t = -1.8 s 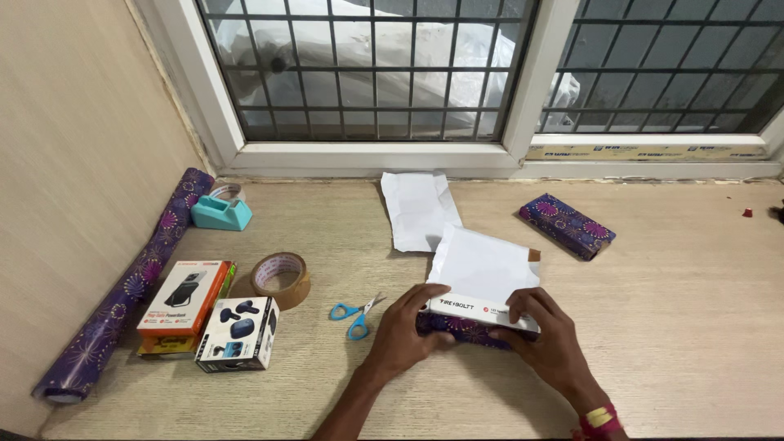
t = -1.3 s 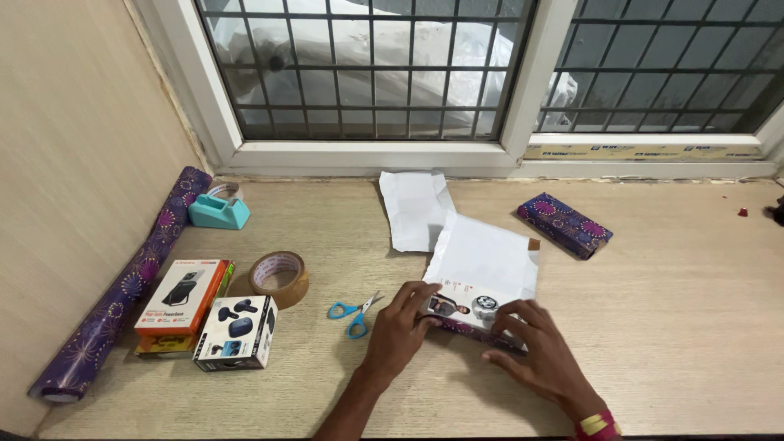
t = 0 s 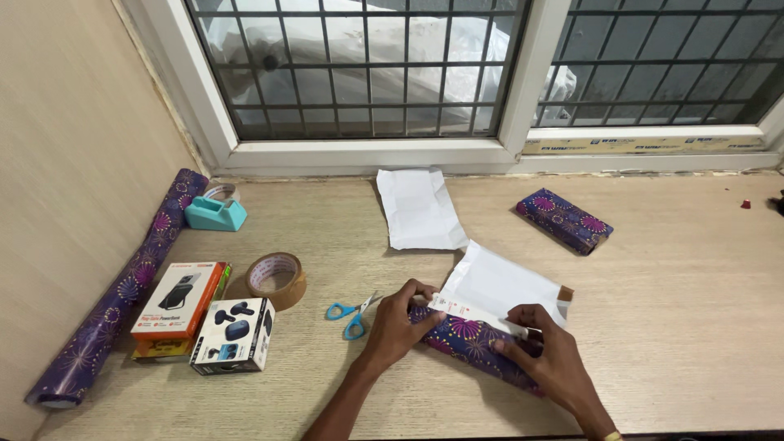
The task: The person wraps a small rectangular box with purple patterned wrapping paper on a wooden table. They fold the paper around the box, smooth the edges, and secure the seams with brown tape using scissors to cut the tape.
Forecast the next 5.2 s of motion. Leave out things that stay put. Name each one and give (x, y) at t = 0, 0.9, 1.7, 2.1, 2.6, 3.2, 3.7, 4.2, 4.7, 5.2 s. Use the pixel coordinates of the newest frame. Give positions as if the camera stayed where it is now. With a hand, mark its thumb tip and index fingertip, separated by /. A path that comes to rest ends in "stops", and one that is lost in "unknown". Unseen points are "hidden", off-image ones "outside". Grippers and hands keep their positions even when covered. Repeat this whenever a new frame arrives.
small white rectangular box: (478, 326) (474, 335) (479, 347) (479, 350) (450, 337) (451, 338) (450, 340) (452, 341) (449, 352) (447, 353)
purple patterned wrapping paper sheet: (496, 311) (482, 323) (484, 335) (482, 335) (450, 318) (450, 319) (450, 320) (451, 321) (452, 334) (469, 347)
left hand: (449, 315)/(429, 299) (451, 331)/(440, 319) (454, 346)/(436, 336) (448, 332)/(435, 331) (413, 315)/(407, 308) (418, 314)/(413, 304) (414, 316)/(412, 304) (416, 318)/(413, 308) (414, 319)/(405, 317) (447, 357)/(419, 340)
right hand: (494, 342)/(512, 321) (496, 339)/(493, 329) (503, 341)/(496, 333) (500, 332)/(494, 334) (466, 320)/(462, 317) (469, 318)/(464, 321) (470, 319)/(464, 320) (469, 319)/(464, 321) (468, 338)/(468, 333) (471, 349)/(476, 334)

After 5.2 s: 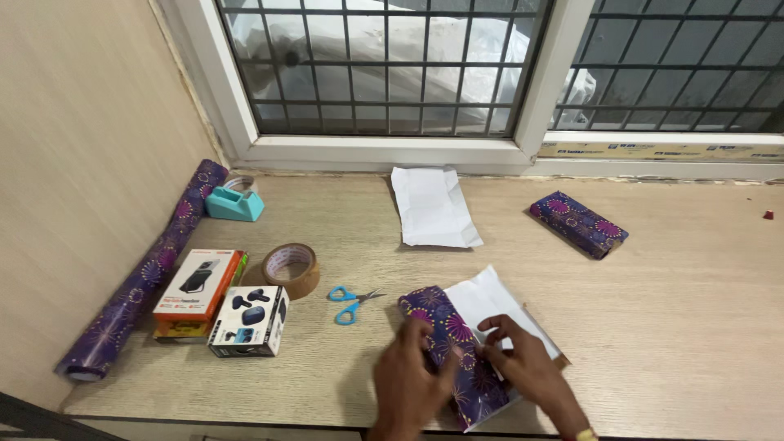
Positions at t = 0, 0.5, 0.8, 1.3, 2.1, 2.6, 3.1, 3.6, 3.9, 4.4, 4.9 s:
small white rectangular box: (456, 348) (442, 331) (437, 319) (445, 310) (445, 311) (447, 312) (447, 313) (447, 312) (461, 301) (481, 294) (480, 291)
purple patterned wrapping paper sheet: (478, 343) (476, 349) (456, 351) (446, 345) (447, 345) (448, 345) (449, 346) (449, 345) (466, 332) (482, 325) (480, 321)
left hand: (456, 350)/(429, 333) (446, 389)/(448, 343) (416, 350)/(434, 328) (398, 321)/(427, 307) (410, 324)/(415, 298) (407, 322)/(413, 307) (407, 323)/(409, 311) (411, 330)/(426, 310) (409, 328)/(421, 314) (311, 294)/(304, 270) (317, 284)/(315, 264)
right hand: (479, 345)/(485, 331) (464, 349)/(467, 338) (488, 331)/(484, 308) (462, 333)/(457, 309) (468, 333)/(465, 307) (478, 333)/(469, 309) (479, 331)/(471, 315) (479, 328)/(471, 312) (491, 319)/(485, 302) (512, 320)/(506, 287) (506, 309)/(501, 288)

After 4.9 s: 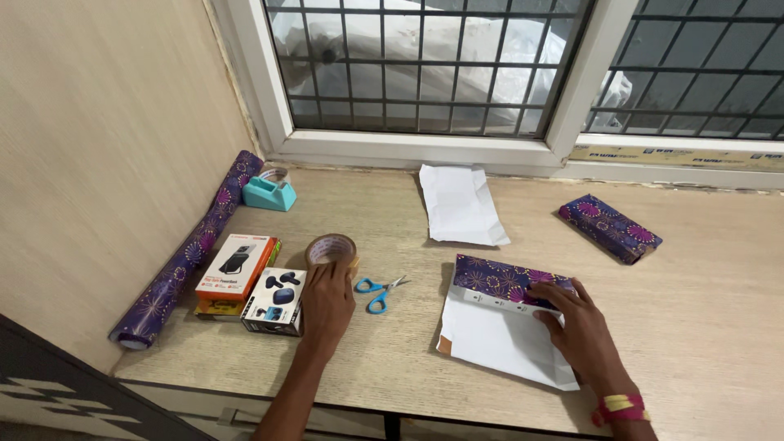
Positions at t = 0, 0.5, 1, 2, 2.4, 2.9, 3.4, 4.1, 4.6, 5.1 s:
brown tape roll: (332, 258) (340, 269) (338, 269) (350, 272) (351, 275) (357, 287) (356, 281) stops
blue-handled scissors: (381, 292) (381, 292) (381, 292) (385, 283) (388, 286) (401, 295) (409, 295) (419, 300) (403, 313) (401, 313)
left hand: (349, 275)/(349, 255) (361, 280)/(359, 270) (355, 287)/(357, 277) (367, 306)/(365, 304) (374, 313)/(369, 294) (368, 308)/(361, 280) (371, 298)/(354, 275) (367, 298)/(362, 287) (374, 305)/(371, 295) (375, 307)/(372, 300)
right hand: (535, 313)/(530, 292) (528, 317)/(528, 295) (439, 326)/(433, 306) (370, 325)/(381, 271) (387, 324)/(386, 275) (421, 308)/(421, 305) (415, 309)/(419, 289) (432, 318)/(424, 297) (412, 334)/(406, 310) (409, 330)/(401, 311)

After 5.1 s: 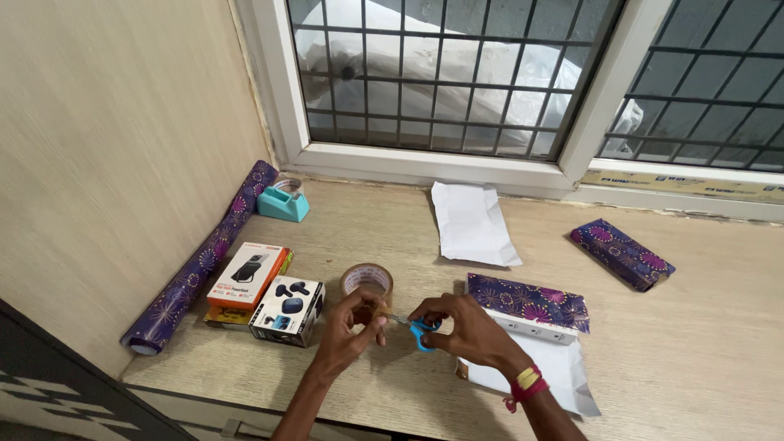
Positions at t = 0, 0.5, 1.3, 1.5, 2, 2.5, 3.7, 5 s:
blue-handled scissors: (414, 326) (416, 326) (420, 326) (422, 329) (429, 335) (427, 333) (426, 331) (420, 323)
left hand: (387, 318)/(384, 311) (389, 321)/(386, 312) (389, 326)/(387, 311) (378, 323)/(377, 294) (372, 313)/(357, 276) (377, 307)/(365, 283) (374, 305)/(356, 273) (420, 355)/(424, 328)
right hand: (421, 343)/(413, 323) (428, 341)/(417, 324) (426, 350)/(422, 322) (428, 355)/(426, 324) (438, 354)/(432, 323) (439, 353)/(427, 324) (438, 353)/(428, 324) (426, 329)/(428, 318)

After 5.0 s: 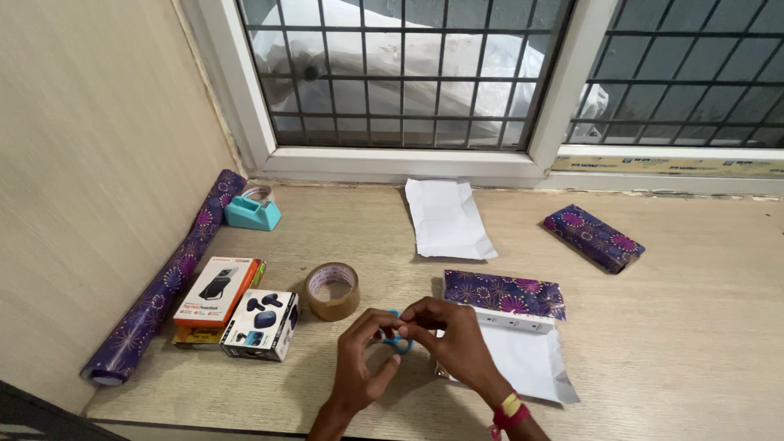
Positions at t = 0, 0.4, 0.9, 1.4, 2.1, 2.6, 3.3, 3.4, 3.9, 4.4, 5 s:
left hand: (397, 359)/(400, 331) (425, 350)/(434, 312) (476, 326)/(477, 281) (472, 312)/(478, 299) (466, 313)/(471, 303) (468, 313)/(470, 298) (462, 314)/(468, 285) (460, 317)/(465, 283) (458, 317)/(464, 279) (469, 317)/(470, 291) (473, 313)/(471, 292)
right hand: (402, 331)/(403, 321) (452, 325)/(451, 320) (511, 324)/(522, 286) (512, 314)/(519, 297) (487, 312)/(492, 309) (482, 306)/(494, 314) (480, 312)/(491, 313) (479, 310)/(483, 309) (481, 313)/(479, 304) (478, 316)/(480, 299) (489, 320)/(479, 301)

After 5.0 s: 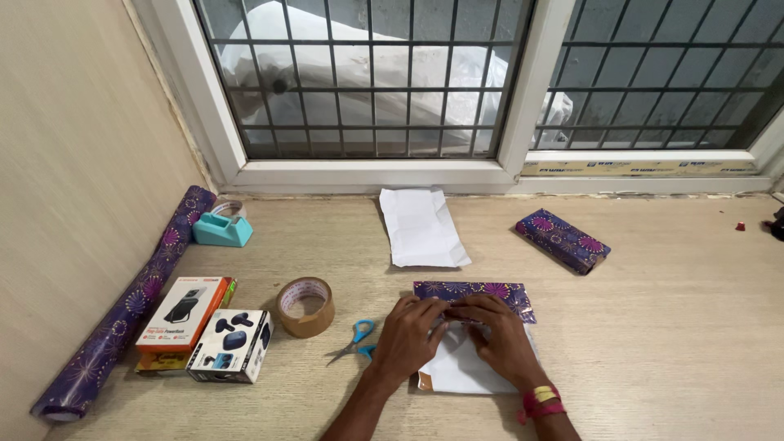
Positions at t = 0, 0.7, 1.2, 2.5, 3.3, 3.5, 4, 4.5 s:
left hand: (447, 325)/(445, 304) (443, 329)/(441, 310) (431, 351)/(450, 334) (431, 346)/(454, 313) (432, 347)/(456, 316) (434, 345)/(458, 313) (369, 334)/(374, 317) (312, 330)/(305, 324)
right hand: (463, 331)/(453, 312) (463, 339)/(457, 304) (459, 334)/(461, 300) (466, 329)/(459, 297) (502, 328)/(502, 309) (504, 325)/(503, 306) (501, 322)/(504, 302) (473, 322)/(478, 312)

